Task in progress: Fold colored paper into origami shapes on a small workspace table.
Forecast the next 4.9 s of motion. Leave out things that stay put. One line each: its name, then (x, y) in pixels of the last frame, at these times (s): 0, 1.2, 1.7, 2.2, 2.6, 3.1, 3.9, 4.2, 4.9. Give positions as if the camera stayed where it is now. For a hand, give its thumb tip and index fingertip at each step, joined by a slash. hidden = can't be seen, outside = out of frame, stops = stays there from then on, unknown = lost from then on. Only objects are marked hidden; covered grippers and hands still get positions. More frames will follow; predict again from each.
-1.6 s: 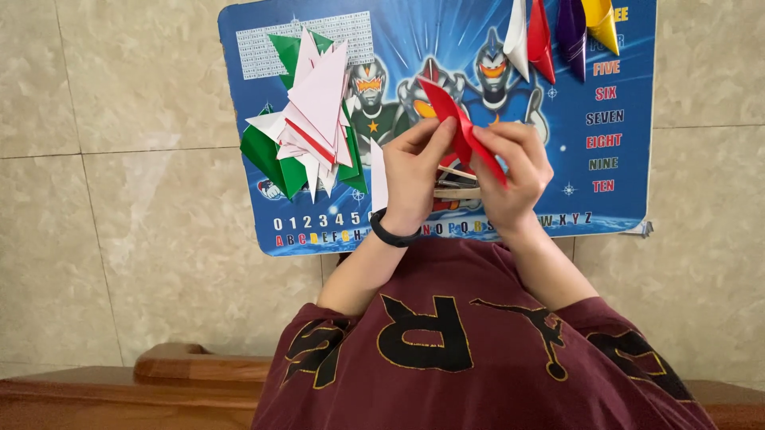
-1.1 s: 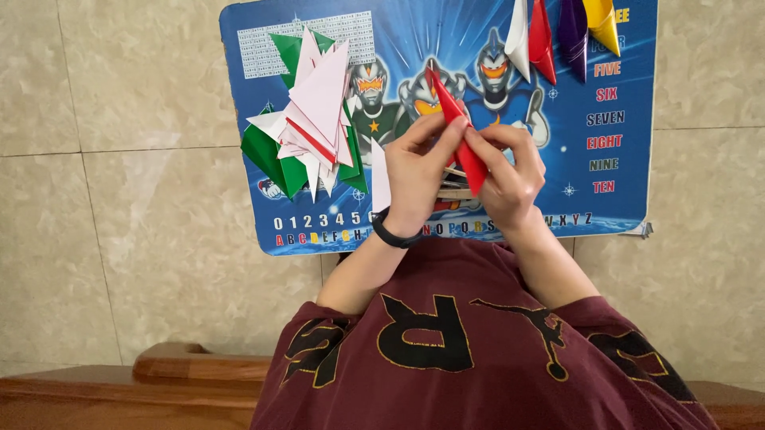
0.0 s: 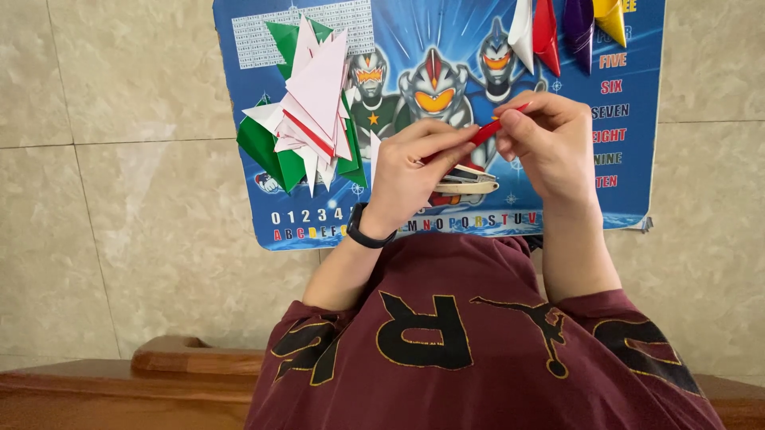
red origami paper: (484, 133) (479, 142) (486, 138) (477, 131) (457, 159) (473, 146) (459, 125) (461, 122) (462, 98)
left hand: (468, 151)/(475, 124) (468, 153)/(474, 127) (463, 152)/(473, 126) (458, 142)/(463, 121) (482, 117)/(485, 110) (491, 111)/(492, 99) (387, 33)/(397, 34) (459, 97)/(474, 91) (406, 68)/(447, 57)
right hand: (507, 113)/(502, 113) (511, 107)/(512, 116) (528, 90)/(527, 104) (496, 111)/(502, 126) (478, 134)/(475, 131) (486, 125)/(489, 132) (473, 152)/(481, 157) (475, 146)/(480, 149) (489, 116)/(478, 121)

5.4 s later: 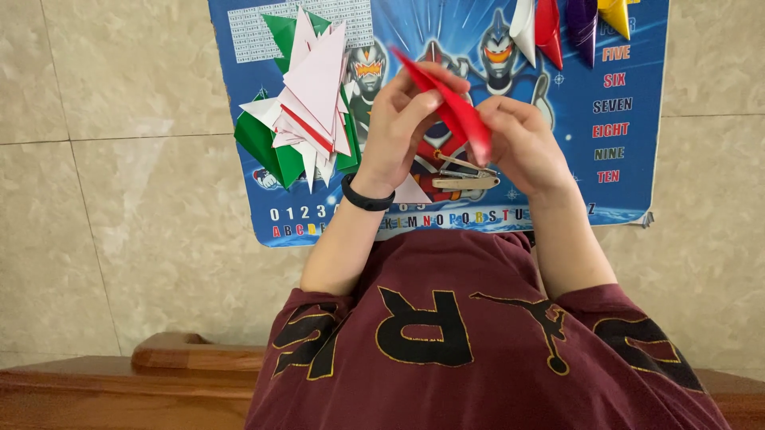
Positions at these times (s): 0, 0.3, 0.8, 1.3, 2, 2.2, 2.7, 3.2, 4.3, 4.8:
red origami paper: (454, 107) (452, 66) (479, 94) (473, 114) (479, 127) (483, 123) (505, 114) (510, 118) (529, 129) (532, 135)
left hand: (434, 95)/(449, 67) (421, 79)/(423, 68) (464, 116)/(456, 87) (459, 116)/(451, 105) (456, 126)/(461, 118) (458, 127)/(460, 118) (476, 157)/(473, 143) (465, 139)/(467, 124) (469, 146)/(474, 129) (482, 159)/(480, 142)
right hand: (488, 111)/(474, 120) (491, 104)/(466, 84) (490, 92)/(491, 87) (486, 100)/(497, 94) (478, 138)/(480, 137) (483, 135)/(485, 134) (498, 132)/(493, 127) (492, 138)/(489, 131) (488, 155)/(492, 137) (501, 151)/(498, 140)

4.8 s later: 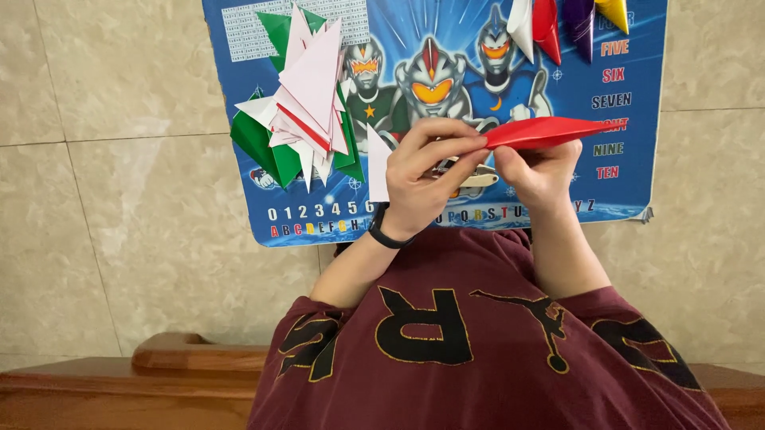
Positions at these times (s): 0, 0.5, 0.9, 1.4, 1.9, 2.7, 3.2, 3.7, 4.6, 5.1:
red origami paper: (534, 133) (532, 125) (517, 113) (514, 112) (511, 113) (510, 105) (509, 114) (504, 117) (523, 106) (532, 108)
left hand: (484, 158)/(482, 140) (470, 144)/(470, 129) (457, 123)/(460, 115) (457, 118)/(459, 115) (458, 123)/(463, 117) (469, 139)/(471, 117) (466, 139)/(470, 119) (463, 137)/(467, 119) (466, 159)/(482, 133) (476, 141)/(478, 124)
right hand: (502, 149)/(500, 137) (494, 139)/(494, 135) (491, 133)/(504, 137) (485, 135)/(497, 128) (492, 136)/(490, 125) (497, 135)/(502, 129) (490, 137)/(494, 131) (488, 136)/(492, 133) (495, 132)/(485, 140) (497, 132)/(493, 129)

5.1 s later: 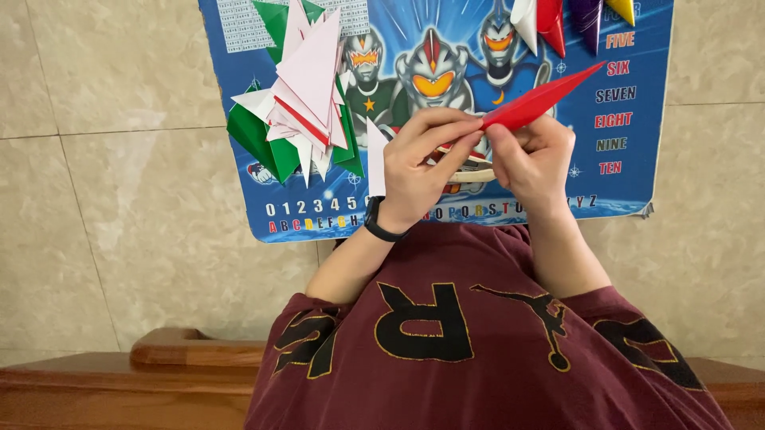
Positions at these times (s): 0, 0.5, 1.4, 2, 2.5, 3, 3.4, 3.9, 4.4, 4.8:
red origami paper: (530, 105) (529, 107) (526, 108) (519, 112) (524, 107) (527, 99) (515, 105) (509, 103) (426, 52) (452, 78)
cream stapler: (471, 171) (471, 171) (471, 171) (471, 171) (471, 171) (471, 171) (471, 171) (471, 171) (450, 180) (489, 147)
left hand: (474, 138)/(476, 121) (473, 139)/(475, 123) (471, 135)/(475, 115) (461, 132)/(467, 116) (468, 134)/(471, 114) (474, 137)/(476, 113) (467, 144)/(476, 116) (459, 142)/(473, 119) (392, 100)/(403, 77) (417, 115)/(412, 89)
right hand: (494, 130)/(490, 126) (497, 125)/(493, 131) (522, 106)/(509, 124) (509, 116)/(501, 121) (497, 125)/(494, 117) (489, 124)/(491, 118) (486, 127)/(479, 122) (487, 119)/(482, 136) (439, 211)/(437, 156) (482, 157)/(476, 132)

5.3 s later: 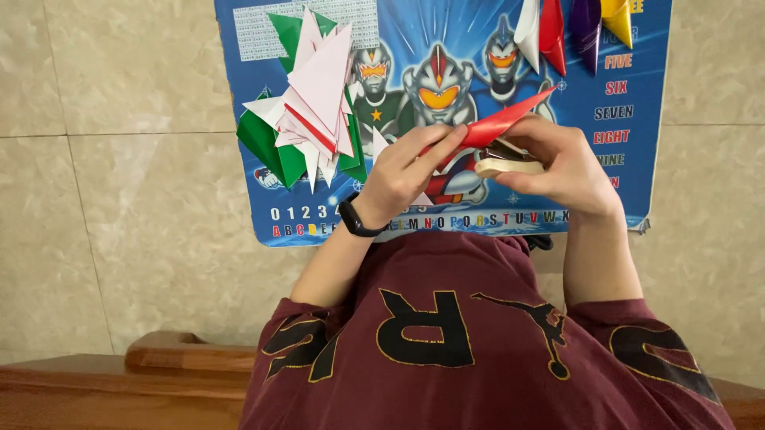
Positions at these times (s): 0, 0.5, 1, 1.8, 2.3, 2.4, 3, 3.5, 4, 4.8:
red origami paper: (502, 121) (513, 131) (516, 126) (519, 131) (520, 134) (509, 125) (466, 116) (504, 122) (496, 124) (493, 128)
cream stapler: (508, 160) (507, 165) (505, 162) (505, 162) (504, 164) (503, 163) (485, 173) stops
left hand: (441, 156)/(462, 125) (454, 165)/(474, 141) (450, 167)/(472, 134) (447, 171)/(477, 140) (468, 179)/(477, 142) (462, 174)/(472, 135) (440, 146)/(440, 113) (477, 162)/(483, 127) (486, 174)/(492, 149) (476, 121)/(490, 118)
right hand: (501, 178)/(495, 134) (494, 187)/(494, 141) (488, 189)/(492, 139) (489, 183)/(491, 145) (485, 172)/(490, 147) (487, 173)/(491, 135) (473, 185)/(481, 145) (490, 145)/(480, 144) (511, 152)/(487, 164) (521, 165)/(479, 150)

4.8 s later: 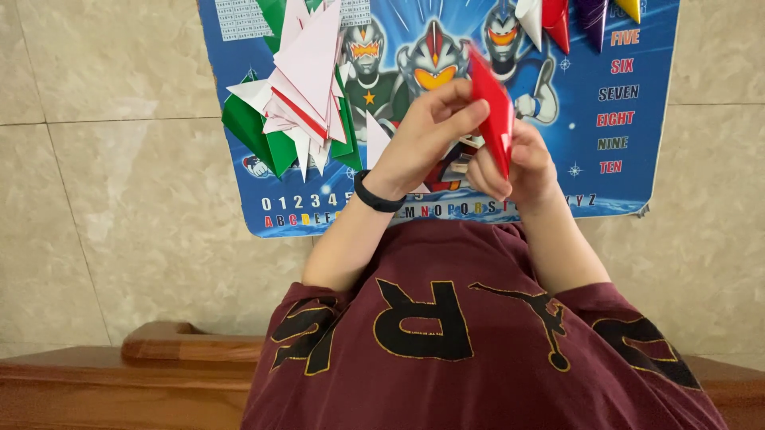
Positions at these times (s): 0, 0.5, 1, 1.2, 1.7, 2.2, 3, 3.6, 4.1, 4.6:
red origami paper: (493, 110) (465, 93) (487, 96) (481, 96) (456, 86) (450, 88) (439, 43) (473, 52) (470, 62) (488, 84)
red folded paper cone: (556, 20) (556, 20) (556, 20) (556, 20) (556, 20) (556, 20) (558, 6) (508, 27) (492, 34) (521, 43)
left hand: (475, 103)/(489, 99) (469, 106)/(468, 101) (466, 131)/(467, 113) (450, 119)/(466, 98) (426, 56)/(437, 40) (439, 56)/(443, 50) (446, 88)/(429, 53) (465, 101)/(456, 60) (463, 95)/(456, 54) (478, 119)/(480, 66)
right hand: (521, 149)/(477, 133) (496, 128)/(494, 92) (520, 102)/(524, 71) (526, 104)/(527, 86) (481, 128)/(495, 110) (455, 135)/(470, 109) (551, 41)/(554, 17) (483, 81)/(487, 71) (464, 82)/(470, 80) (478, 98)/(485, 77)

